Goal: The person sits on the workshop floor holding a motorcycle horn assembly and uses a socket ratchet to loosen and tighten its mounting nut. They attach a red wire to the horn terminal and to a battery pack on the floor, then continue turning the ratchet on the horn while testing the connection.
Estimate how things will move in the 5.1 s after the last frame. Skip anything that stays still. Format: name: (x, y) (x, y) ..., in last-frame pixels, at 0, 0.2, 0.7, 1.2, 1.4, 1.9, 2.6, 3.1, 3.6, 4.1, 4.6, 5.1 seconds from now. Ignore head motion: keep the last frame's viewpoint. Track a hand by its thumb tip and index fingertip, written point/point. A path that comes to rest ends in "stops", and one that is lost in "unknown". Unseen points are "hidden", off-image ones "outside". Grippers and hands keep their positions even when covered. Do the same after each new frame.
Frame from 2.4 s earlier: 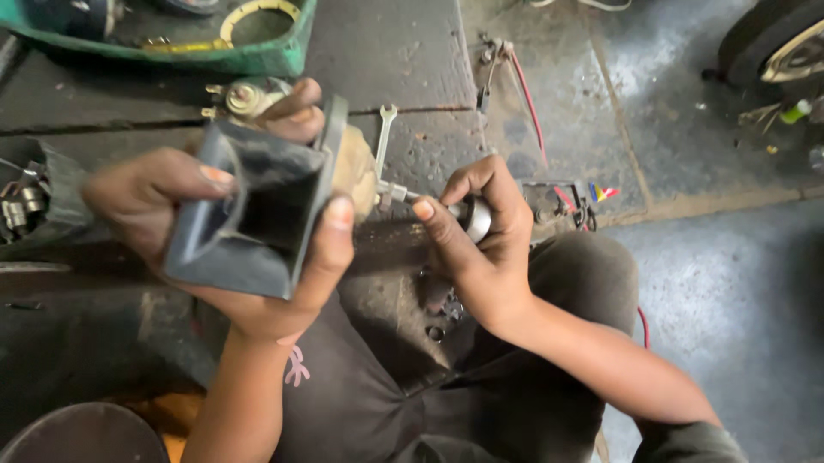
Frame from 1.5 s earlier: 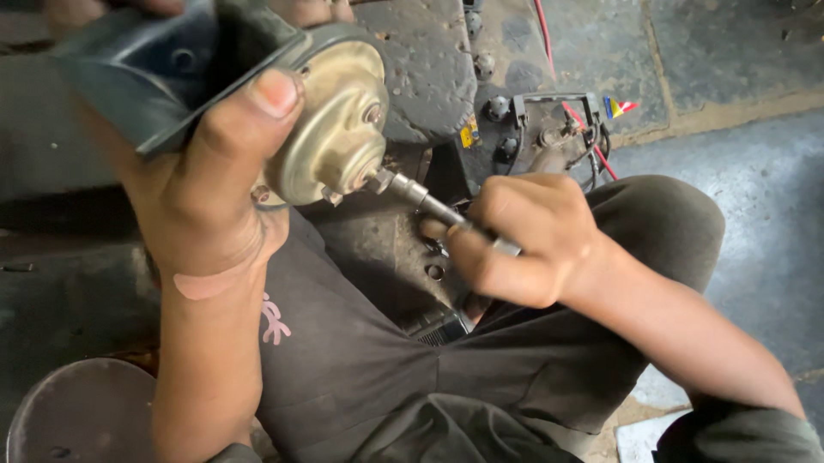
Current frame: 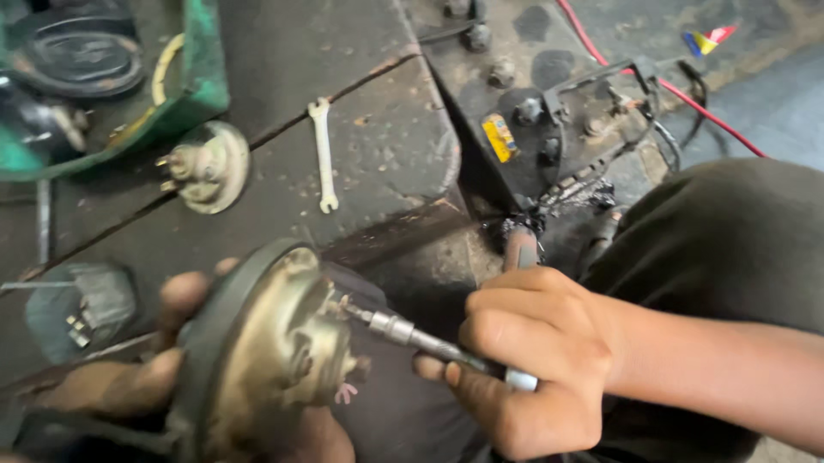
black and brass motorcycle horn: (238, 367) (238, 345) (244, 342) (243, 338) (213, 320) (220, 304) (279, 272) (271, 317) (332, 319) (304, 280) (292, 267) (294, 263)
socket ratchet with extension bit: (457, 354) (462, 356) (451, 319) (433, 282) (405, 280) (512, 295) (517, 280) (519, 248) (516, 229) (504, 260) (470, 208) (468, 205)
left hand: (233, 385)/(209, 324) (211, 390)/(199, 317) (224, 367)/(204, 292) (210, 365)/(176, 280) (224, 335)/(179, 254) (230, 311)/(148, 285) (294, 281)/(226, 243) (317, 294)/(201, 290) (410, 278)/(331, 225) (344, 267)/(260, 259) (342, 247)/(251, 251) (350, 243)/(263, 255)
right hand: (420, 352)/(477, 375) (375, 347)/(443, 389) (421, 325)/(474, 334) (412, 296)/(469, 303) (420, 302)/(451, 301) (473, 300)/(525, 303) (493, 287)/(538, 294) (489, 262)/(547, 257) (491, 247)/(558, 241) (493, 280)/(523, 279) (455, 224)/(501, 225) (463, 211)/(459, 199)

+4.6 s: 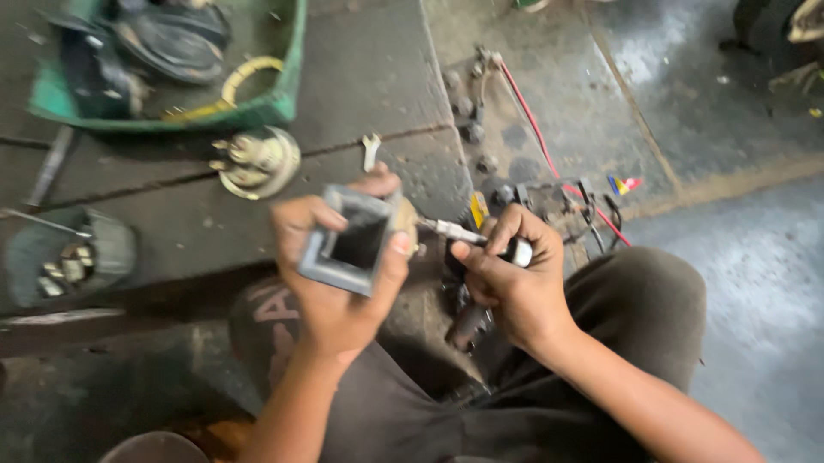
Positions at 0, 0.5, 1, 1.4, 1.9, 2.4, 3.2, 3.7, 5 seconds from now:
black and brass motorcycle horn: (360, 239) (363, 237) (352, 239) (362, 228) (364, 238) (370, 248) (378, 264) (397, 281) (378, 243)
socket ratchet with extension bit: (479, 239) (477, 237) (499, 254) (473, 258) (501, 268) (507, 268) (517, 267) (515, 252) (504, 280)
left hand: (401, 235)/(336, 218) (408, 233)/(346, 223) (397, 236)/(332, 225) (402, 223)/(343, 201) (410, 236)/(347, 222) (420, 244)/(352, 234) (433, 262)/(355, 249) (458, 275)/(378, 268) (421, 247)/(355, 219)
right hand: (464, 250)/(501, 256) (473, 241)/(471, 232) (467, 252)/(507, 255) (468, 259)/(494, 260) (471, 263)/(509, 263) (477, 265)/(519, 269) (485, 266)/(528, 267) (489, 262)/(519, 251) (492, 273)/(535, 284)

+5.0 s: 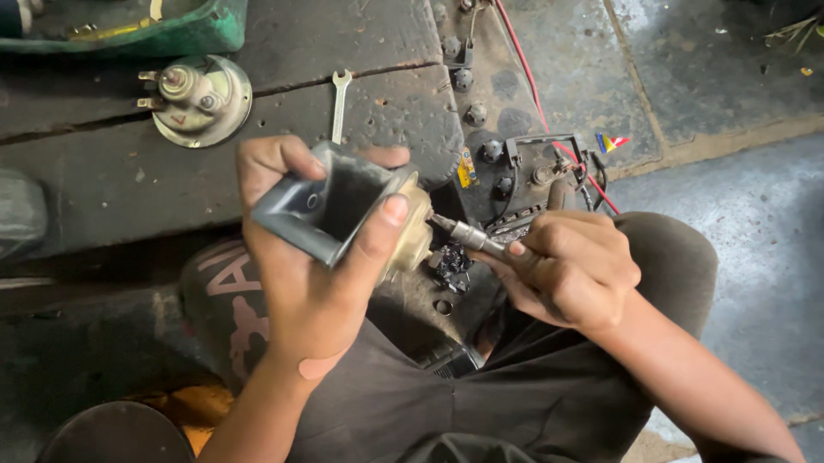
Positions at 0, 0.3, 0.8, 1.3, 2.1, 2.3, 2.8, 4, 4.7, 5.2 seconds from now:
black and brass motorcycle horn: (348, 206) (376, 254) (347, 208) (384, 218) (384, 212) (379, 211) (362, 212) (357, 213) (355, 240) (369, 247)
socket ratchet with extension bit: (496, 250) (516, 224) (485, 237) (503, 204) (504, 202) (504, 203) (491, 202) (488, 253) (502, 255) (502, 237)
left hand: (402, 211)/(319, 175) (441, 246)/(349, 226) (396, 192)/(326, 166) (437, 219)/(368, 194) (435, 213)/(377, 182) (432, 213)/(374, 180) (418, 214)/(350, 179) (418, 220)/(352, 183) (421, 246)/(339, 213) (431, 247)/(351, 225)
right hand: (482, 241)/(532, 255) (495, 232)/(533, 225) (491, 230)/(517, 262) (484, 218)/(511, 205) (480, 214)/(506, 201) (480, 215)/(506, 203) (469, 215)/(488, 203) (469, 256)/(510, 256) (482, 254)/(526, 263) (485, 246)/(511, 238)

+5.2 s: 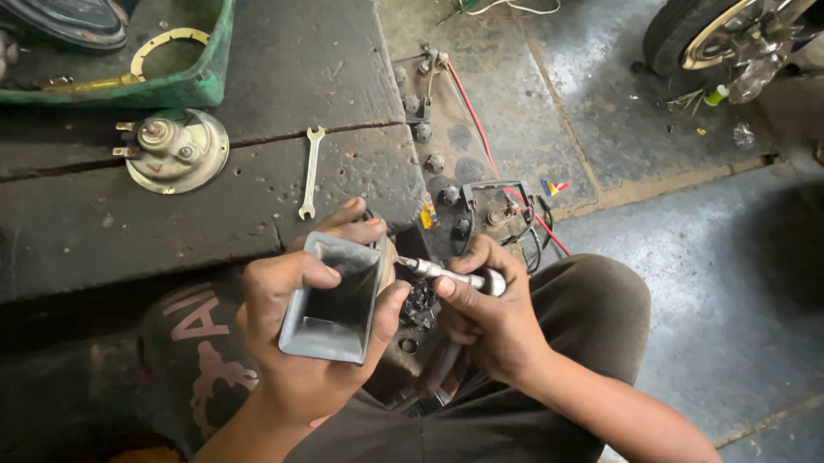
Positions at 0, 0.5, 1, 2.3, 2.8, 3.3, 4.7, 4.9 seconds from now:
black and brass motorcycle horn: (341, 291) (334, 278) (336, 276) (336, 271) (338, 271) (341, 268) (344, 315) (337, 313)
socket ratchet with extension bit: (461, 278) (459, 273) (457, 270) (456, 266) (454, 264) (455, 263) (485, 292) (482, 293)
left hand: (397, 289)/(325, 271) (391, 277)/(324, 252) (391, 271)/(326, 252) (391, 270)/(331, 245) (391, 268)/(331, 244) (391, 266)/(333, 243) (421, 343)/(325, 299) (414, 337)/(321, 290)
right hand: (446, 287)/(469, 279) (442, 282)/(466, 271) (439, 277)/(460, 268) (440, 272)/(461, 263) (441, 270)/(460, 263) (441, 270)/(462, 261) (462, 295)/(504, 298) (463, 297)/(502, 297)

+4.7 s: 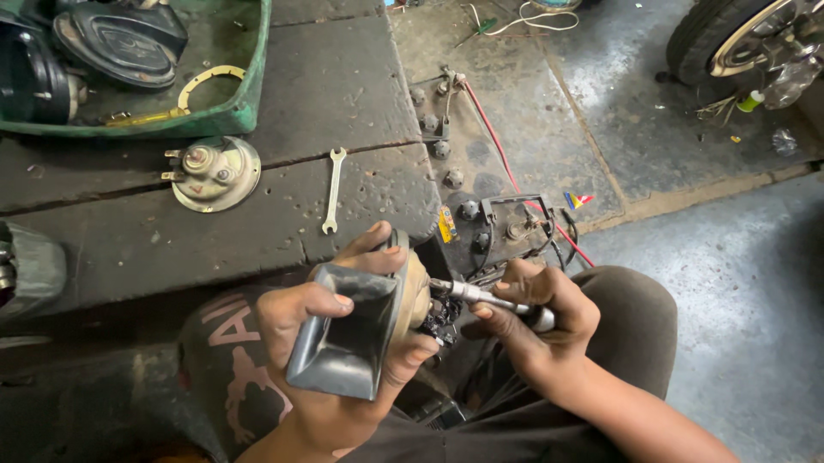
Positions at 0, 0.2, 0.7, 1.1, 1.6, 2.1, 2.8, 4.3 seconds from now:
black and brass motorcycle horn: (360, 322) (354, 320) (357, 303) (353, 296) (361, 302) (365, 310) (389, 324) (394, 321)
socket ratchet with extension bit: (502, 304) (499, 304) (496, 311) (486, 295) (488, 284) (490, 283) (493, 278) (502, 285)
left hand: (434, 350)/(343, 306) (427, 344)/(340, 298) (414, 320)/(347, 276) (411, 307)/(347, 269) (422, 312)/(353, 279) (433, 317)/(357, 290) (461, 337)/(386, 317) (457, 333)/(387, 303)
right hand: (479, 307)/(521, 309) (480, 308)/(518, 308) (492, 306)/(501, 317) (468, 302)/(490, 291) (467, 296)/(492, 284) (468, 296)/(488, 283) (483, 280)/(490, 275) (492, 283)/(502, 284)

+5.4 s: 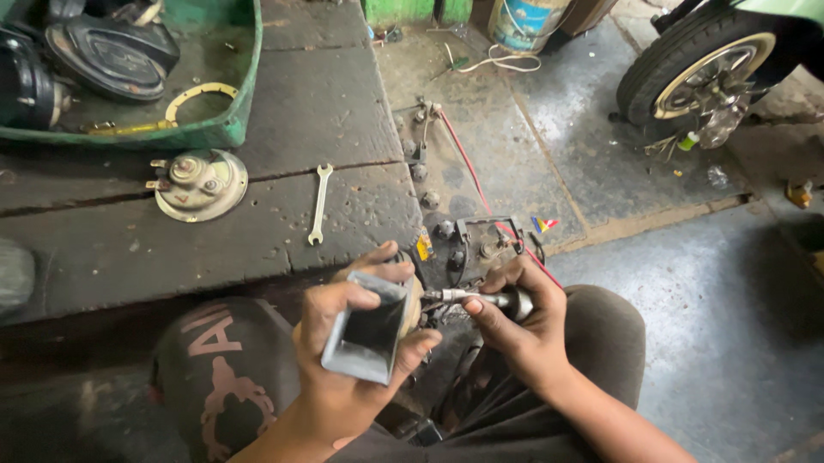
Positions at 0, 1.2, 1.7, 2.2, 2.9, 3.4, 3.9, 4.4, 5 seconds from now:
black and brass motorcycle horn: (373, 323) (390, 360) (368, 337) (351, 315) (375, 365) (374, 346) (362, 330) (357, 311) (360, 310)
socket ratchet with extension bit: (484, 298) (476, 316) (491, 317) (472, 319) (477, 310) (478, 297) (493, 307) (491, 318) (495, 311)
left hand: (436, 337)/(372, 299) (459, 398)/(366, 357) (450, 360)/(366, 321) (420, 355)/(345, 309) (462, 407)/(353, 375) (442, 375)/(357, 347) (433, 371)/(351, 327) (422, 365)/(349, 314) (432, 364)/(363, 304)
right hand: (469, 303)/(491, 295) (466, 329)/(481, 312) (472, 318)/(497, 309) (458, 315)/(519, 300) (470, 323)/(499, 306) (459, 303)/(507, 300) (472, 312)/(511, 316) (484, 314)/(519, 329) (482, 311)/(525, 327)

